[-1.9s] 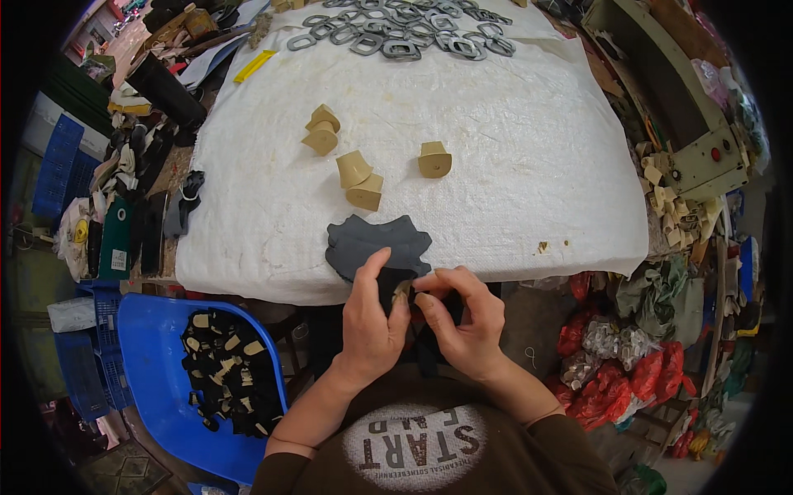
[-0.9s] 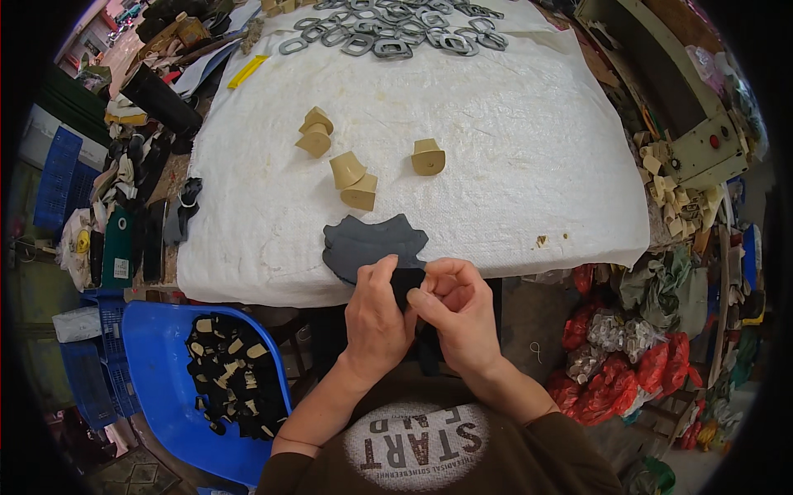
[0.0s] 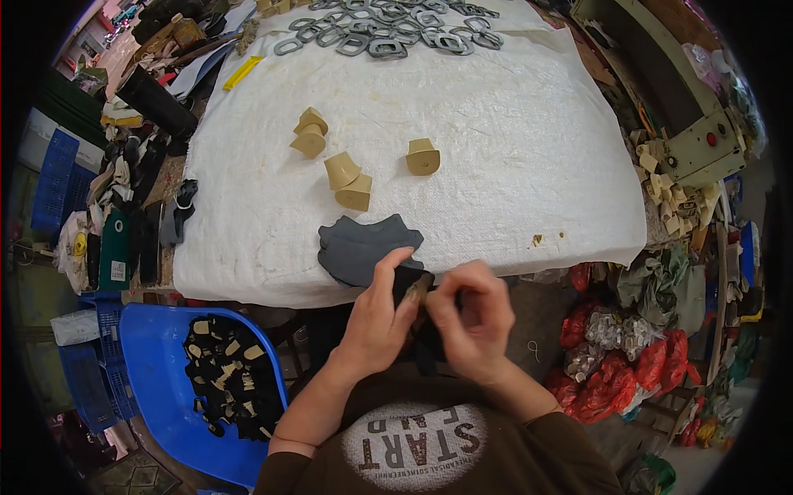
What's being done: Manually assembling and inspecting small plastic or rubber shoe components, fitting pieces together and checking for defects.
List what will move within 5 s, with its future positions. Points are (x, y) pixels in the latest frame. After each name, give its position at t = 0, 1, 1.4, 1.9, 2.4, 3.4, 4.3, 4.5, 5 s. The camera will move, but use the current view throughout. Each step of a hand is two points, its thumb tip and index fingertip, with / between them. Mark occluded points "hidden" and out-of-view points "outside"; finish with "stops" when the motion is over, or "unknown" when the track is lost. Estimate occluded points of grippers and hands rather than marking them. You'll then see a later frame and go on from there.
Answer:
tan plastic heel wrapped in black fabric: (413, 290) (424, 314) (410, 308) (404, 295) (413, 319) (215, 379) hidden hidden hidden
dark grey fabric heel cover: (368, 246) (368, 246) (368, 246) (368, 246) (368, 246) (363, 256) (426, 206) (382, 243) (357, 266)
left hand: (415, 295)/(398, 255) (416, 309)/(430, 287) (387, 288)/(415, 271) (384, 292)/(409, 278) (398, 307)/(390, 308) (220, 376)/(198, 365) (357, 275)/(361, 257) (361, 276)/(359, 251) (334, 264)/(365, 244)
right hand: (433, 296)/(448, 273) (436, 293)/(411, 291) (436, 290)/(398, 276) (418, 312)/(416, 300) (411, 305)/(416, 306) (383, 272)/(378, 254) (443, 211)/(437, 211) (425, 234)/(425, 230) (423, 172)/(433, 138)

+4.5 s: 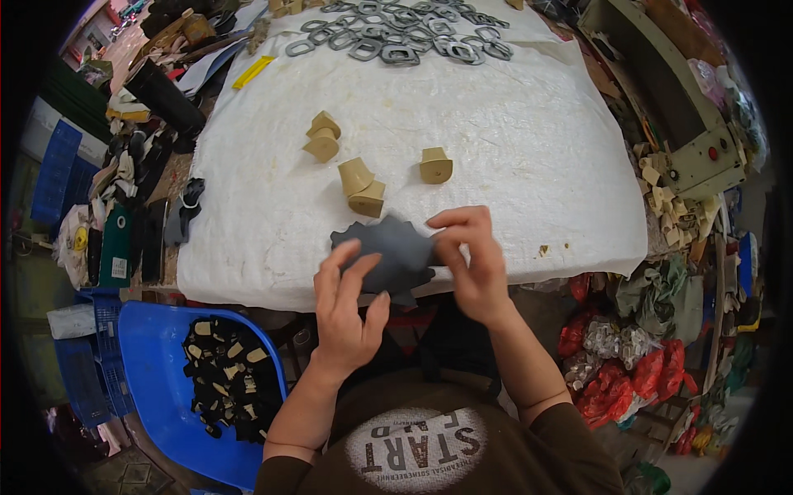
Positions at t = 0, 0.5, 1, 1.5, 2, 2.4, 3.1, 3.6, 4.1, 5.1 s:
tan plastic heel block: (435, 166) (434, 165) (414, 310) (412, 322) (415, 305) (419, 299) (419, 329) (431, 311) (433, 321) (401, 307)
dark grey fabric heel cover: (399, 251) (373, 273) (366, 288) (369, 303) (383, 301) (405, 292) (440, 328) (456, 311) (457, 318) (409, 301)
left hand: (374, 283)/(373, 258) (348, 270)/(379, 251) (358, 291)/(379, 261) (373, 308)/(401, 272) (366, 307)/(388, 273) (399, 311)/(399, 278) (421, 333)/(441, 311) (407, 339)/(403, 323) (433, 347)/(410, 336) (414, 312)/(402, 296)
right hand: (440, 244)/(440, 240) (435, 180)/(446, 147) (415, 339)/(430, 280) (408, 341)/(427, 298) (414, 322)/(430, 289) (423, 315)/(424, 293) (424, 348)/(420, 319) (420, 335)/(432, 292) (422, 341)/(428, 304) (426, 312)/(428, 306)

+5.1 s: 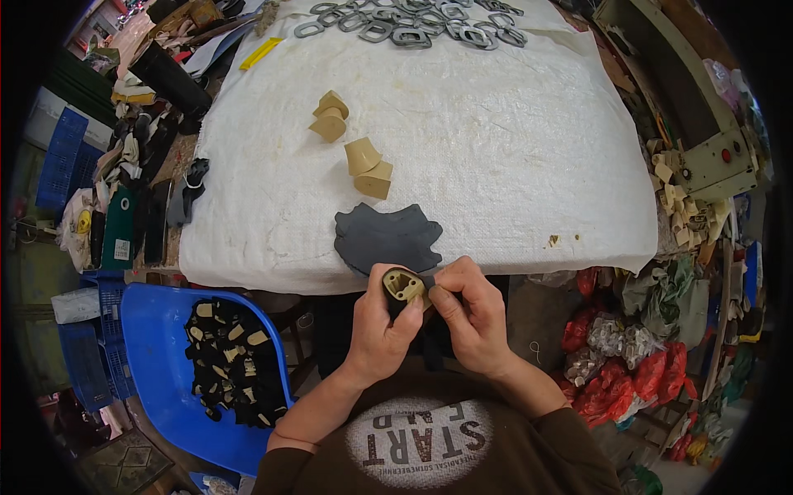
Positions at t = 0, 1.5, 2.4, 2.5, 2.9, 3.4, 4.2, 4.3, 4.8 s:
tan plastic heel block: (405, 291) (412, 293) (431, 310) (433, 309) (413, 305) (442, 325) (399, 280) (394, 286) (416, 289)
dark grey fabric heel cover: (414, 286) (417, 293) (417, 311) (415, 310) (402, 299) (426, 322) (383, 278) (390, 282) (406, 284)
left hand: (418, 297)/(407, 280) (392, 271)/(434, 268) (417, 329)/(440, 293) (415, 321)/(435, 274) (407, 307)/(422, 280) (446, 351)/(450, 283) (399, 287)/(380, 236) (418, 293)/(363, 233) (412, 298)/(414, 253)
right hand: (431, 297)/(433, 292) (426, 310)/(421, 294) (432, 347)/(411, 292) (427, 339)/(414, 287) (422, 319)/(392, 290) (423, 280)/(417, 298) (441, 300)/(432, 254) (424, 306)/(424, 259) (428, 297)/(417, 253)

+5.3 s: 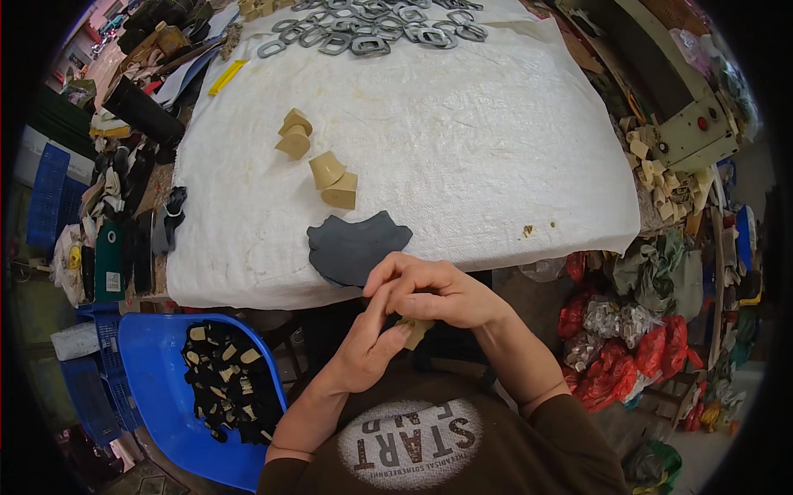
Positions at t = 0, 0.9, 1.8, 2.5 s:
tan plastic heel block: (415, 329) (388, 301) (386, 320) (214, 380)
dark grey fabric heel cover: (400, 322) (383, 287) (383, 303) (214, 380)
left hand: (409, 329)/(414, 281) (362, 287)/(386, 272) (366, 290)/(372, 296) (225, 377)/(193, 359)
right hand: (402, 302)/(392, 312) (394, 301)/(376, 272) (390, 304)/(395, 307) (379, 271)/(371, 252)

